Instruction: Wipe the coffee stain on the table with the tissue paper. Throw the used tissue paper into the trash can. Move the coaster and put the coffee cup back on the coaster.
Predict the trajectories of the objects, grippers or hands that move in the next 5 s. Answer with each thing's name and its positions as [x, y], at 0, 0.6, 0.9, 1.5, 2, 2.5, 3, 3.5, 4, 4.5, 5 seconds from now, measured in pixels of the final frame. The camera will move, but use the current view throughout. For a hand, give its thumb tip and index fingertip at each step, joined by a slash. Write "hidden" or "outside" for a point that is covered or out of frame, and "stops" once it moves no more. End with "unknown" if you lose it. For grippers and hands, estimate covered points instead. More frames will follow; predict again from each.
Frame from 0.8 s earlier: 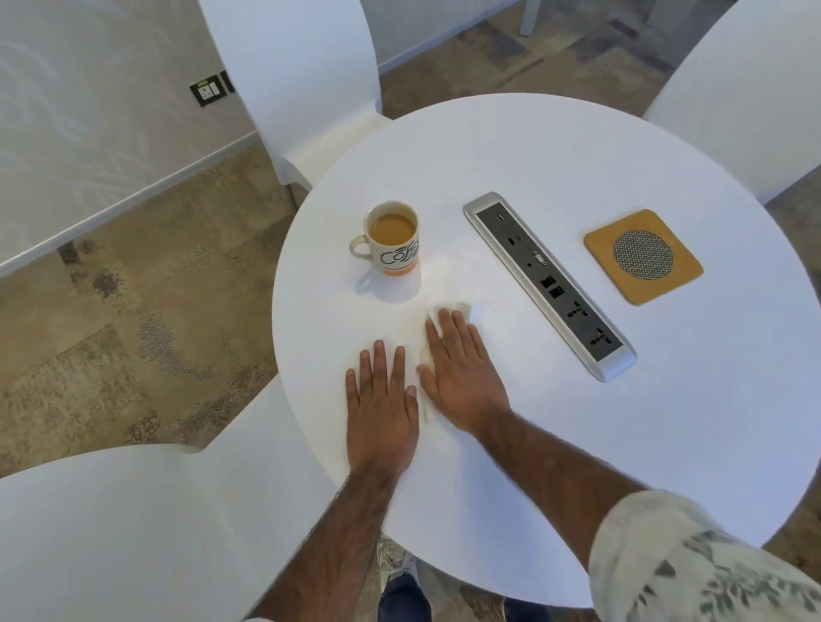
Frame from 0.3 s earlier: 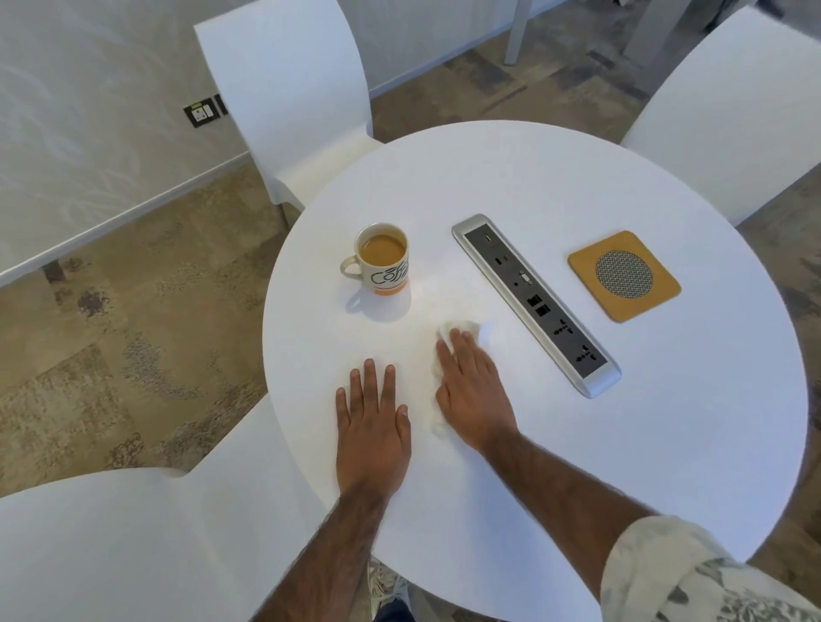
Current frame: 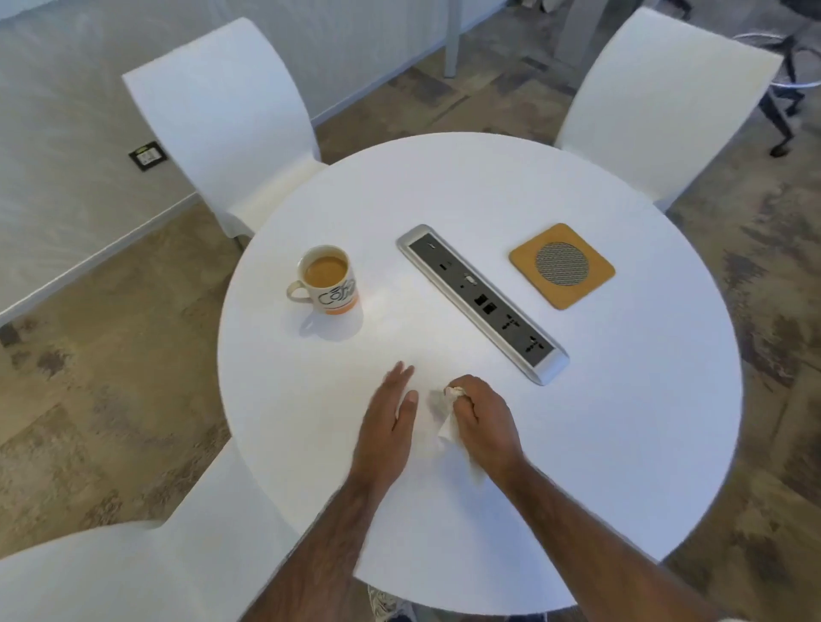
white tissue paper: [452, 419] [693, 443] [779, 476] [736, 499] [693, 470] [734, 475] hidden hidden hidden hidden hidden
square wooden coaster with mesh center: [562, 265] [562, 265] [562, 265] [562, 265] [562, 265] [562, 265] [562, 265] [562, 265] [559, 267] [553, 269] [539, 278]
right hand: [459, 399]/[445, 402] [707, 434]/[672, 422] [784, 462]/[766, 450] [739, 486]/[737, 486] [701, 474]/[699, 483] [733, 513]/[724, 507] [778, 431]/[765, 426] [680, 347]/[665, 353] [619, 267]/[619, 266] [599, 268]/[598, 260] [588, 279]/[591, 269]

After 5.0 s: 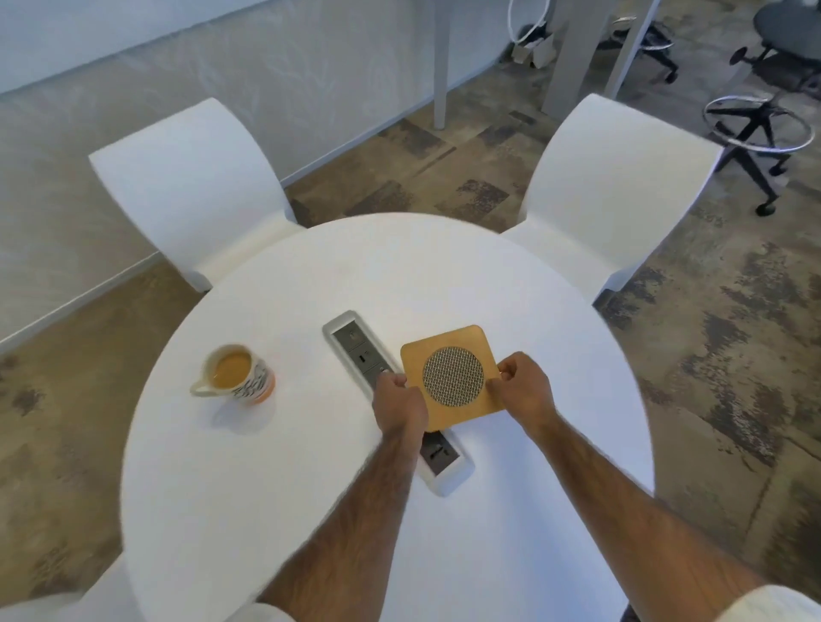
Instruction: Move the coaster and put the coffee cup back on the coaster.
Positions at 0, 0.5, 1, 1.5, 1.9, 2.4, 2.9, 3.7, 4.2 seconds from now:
square wooden coaster with mesh center: [453, 377] [317, 455] [292, 470] stops
white and orange coffee cup: [239, 375] [239, 375] [239, 375] [239, 375] [237, 372] [238, 378] [246, 430] [269, 467] [267, 473]
left hand: [410, 396]/[407, 382] [264, 490]/[262, 474] [239, 506]/[240, 486] [219, 460]/[210, 451] [197, 389]/[199, 377] [199, 391]/[201, 391] [213, 441]/[210, 443] [240, 476]/[238, 477] [235, 495]/[232, 465]
right hand: [495, 385]/[499, 376] [354, 461]/[354, 438] [327, 481]/[321, 478] [305, 447]/[317, 425] [231, 406]/[250, 358] [222, 407]/[241, 362] [220, 469]/[246, 416] [244, 503]/[272, 444] [299, 491]/[309, 433]

